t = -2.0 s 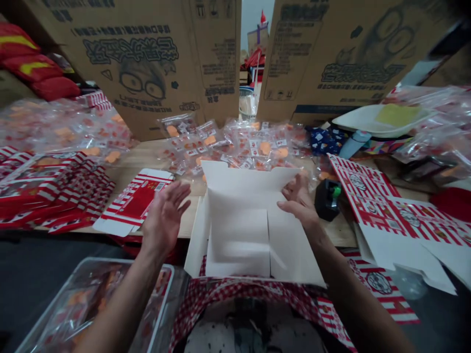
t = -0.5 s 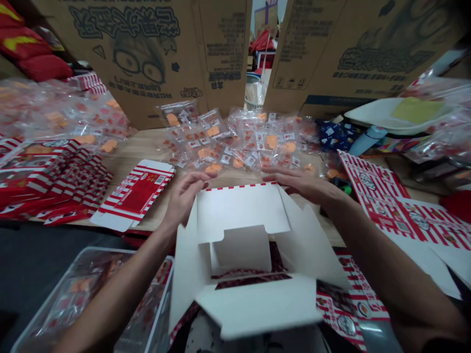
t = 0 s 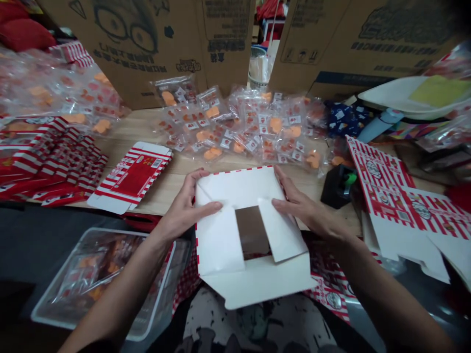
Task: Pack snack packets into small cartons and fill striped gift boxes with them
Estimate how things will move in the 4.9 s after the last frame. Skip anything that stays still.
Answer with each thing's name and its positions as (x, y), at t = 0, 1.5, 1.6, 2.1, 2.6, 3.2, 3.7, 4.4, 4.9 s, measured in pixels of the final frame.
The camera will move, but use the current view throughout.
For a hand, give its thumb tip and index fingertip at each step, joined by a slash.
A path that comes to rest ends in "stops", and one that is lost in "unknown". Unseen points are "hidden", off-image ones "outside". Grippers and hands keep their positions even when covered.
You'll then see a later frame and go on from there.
striped gift box with white interior and lid: (249, 233) (251, 232) (249, 225) (248, 218) (240, 212) (242, 211) (246, 212) (247, 209) (245, 198)
left hand: (218, 202)/(208, 175) (221, 247)/(234, 236) (214, 236)/(230, 229) (198, 308)/(231, 223) (220, 244)/(227, 207) (223, 235)/(224, 193) (228, 217)/(214, 243) (232, 258)/(247, 221) (231, 238)/(245, 216)
right hand: (272, 200)/(274, 164) (278, 199)/(278, 175) (281, 197)/(281, 172) (282, 192)/(287, 166) (266, 248)/(259, 206) (264, 227)/(261, 184) (268, 214)/(268, 233) (262, 221)/(259, 220) (276, 236)/(261, 213)

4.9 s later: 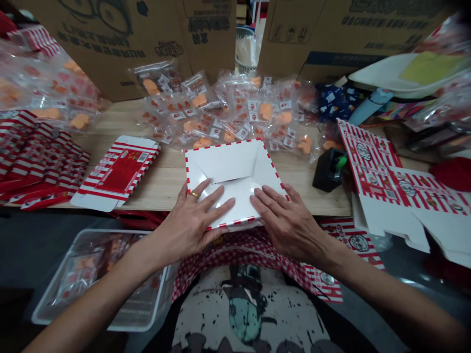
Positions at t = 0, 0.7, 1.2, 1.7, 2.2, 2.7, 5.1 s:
striped gift box with white interior and lid: (234, 186) (229, 186) (247, 165) (215, 189) (226, 168) (236, 169) (245, 157)
right hand: (267, 222)/(251, 201) (280, 204)/(268, 176) outside/(260, 79) (228, 135)/(217, 125) (237, 279)/(220, 257) (274, 178)/(270, 160) outside/(2, 174)

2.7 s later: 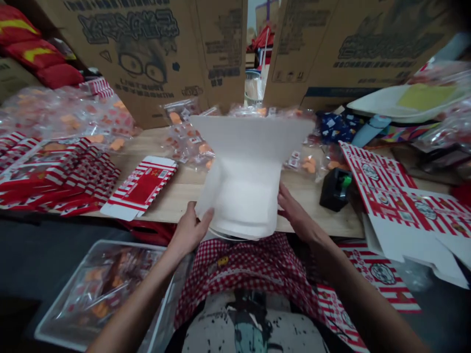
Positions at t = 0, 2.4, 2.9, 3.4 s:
striped gift box with white interior and lid: (244, 186) (253, 176) stops
stack of red striped snack cartons: hidden (45, 183) outside (237, 147)
left hand: (209, 207)/(203, 203) (16, 199)/(29, 198) (6, 163)/(20, 166) (227, 169)/(230, 147)
right hand: (277, 194)/(275, 179) (58, 182)/(62, 185) (4, 81)/(1, 74) (246, 144)/(233, 90)

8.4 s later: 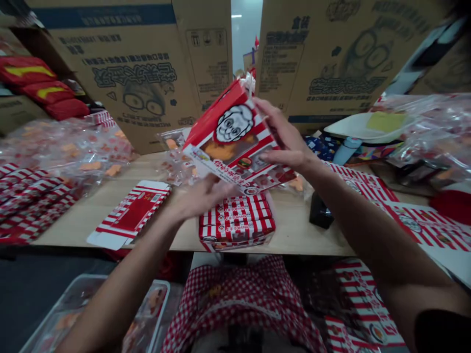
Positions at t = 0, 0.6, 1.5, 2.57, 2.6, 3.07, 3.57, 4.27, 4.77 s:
striped gift box with white interior and lid: (237, 226) (237, 226) (233, 211) (233, 213) (234, 213) (234, 214) (240, 209) stops
stack of red striped snack cartons: (235, 218) (233, 231) (236, 228) (245, 235) stops
stack of red striped snack cartons: (237, 142) (217, 165) (225, 183) (231, 189) (231, 189) (237, 190) (242, 186) (244, 188) (244, 190)
left hand: (236, 187)/(235, 175) (237, 229)/(255, 200) (211, 228)/(204, 215) (208, 214)/(202, 194) (208, 214)/(202, 194) (216, 213)/(212, 193) (215, 197)/(215, 197) (218, 202)/(216, 204) (220, 205)/(215, 205)
right hand: (260, 160)/(252, 101) (230, 175)/(210, 134) (237, 198)/(217, 173) (212, 185)/(212, 179) (212, 185)/(212, 180) (218, 182)/(206, 178) (229, 175)/(220, 171) (229, 181)/(222, 178) (227, 186)/(224, 180)

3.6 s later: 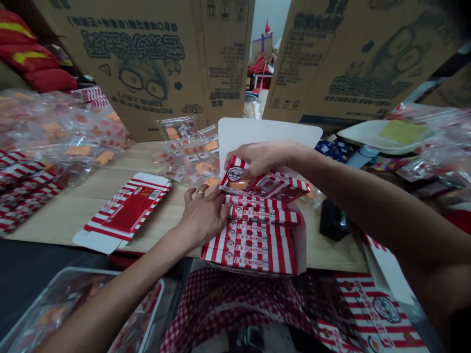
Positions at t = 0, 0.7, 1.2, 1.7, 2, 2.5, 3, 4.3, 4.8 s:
striped gift box with white interior and lid: (258, 221) (261, 220) (263, 222) (267, 220) (268, 213) (268, 215) (264, 212) (267, 210) (261, 208)
stack of red striped snack cartons: (261, 194) (265, 196) (264, 199) (254, 210) (251, 207) (274, 199) (268, 201) (267, 194) (257, 199)
left hand: (227, 204)/(225, 202) (232, 210)/(227, 210) (234, 214)/(225, 211) (209, 184)/(225, 188) (210, 186)/(229, 188) (259, 190)/(268, 182) (250, 188)/(265, 186) (245, 202)/(248, 184) (232, 190)/(242, 185)
right hand: (248, 180)/(236, 174) (246, 188)/(237, 182) (244, 193)/(240, 186) (223, 194)/(226, 194) (226, 184)/(230, 189) (301, 194)/(289, 182) (292, 218)/(278, 198) (286, 200)/(269, 181) (279, 206)/(266, 193)

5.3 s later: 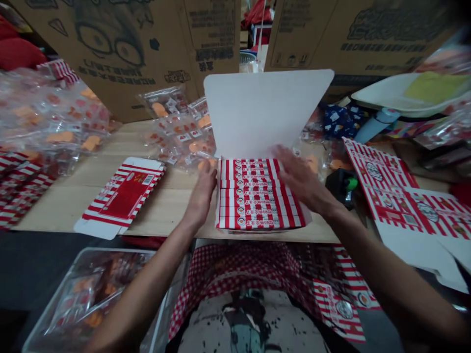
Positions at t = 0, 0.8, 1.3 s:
striped gift box with white interior and lid: (259, 181) (247, 176) (248, 177)
left hand: (213, 181)/(212, 159) (222, 170)/(218, 155) (219, 168)/(214, 150)
right hand: (285, 176)/(277, 155) (276, 166)/(272, 151) (272, 169)/(279, 144)

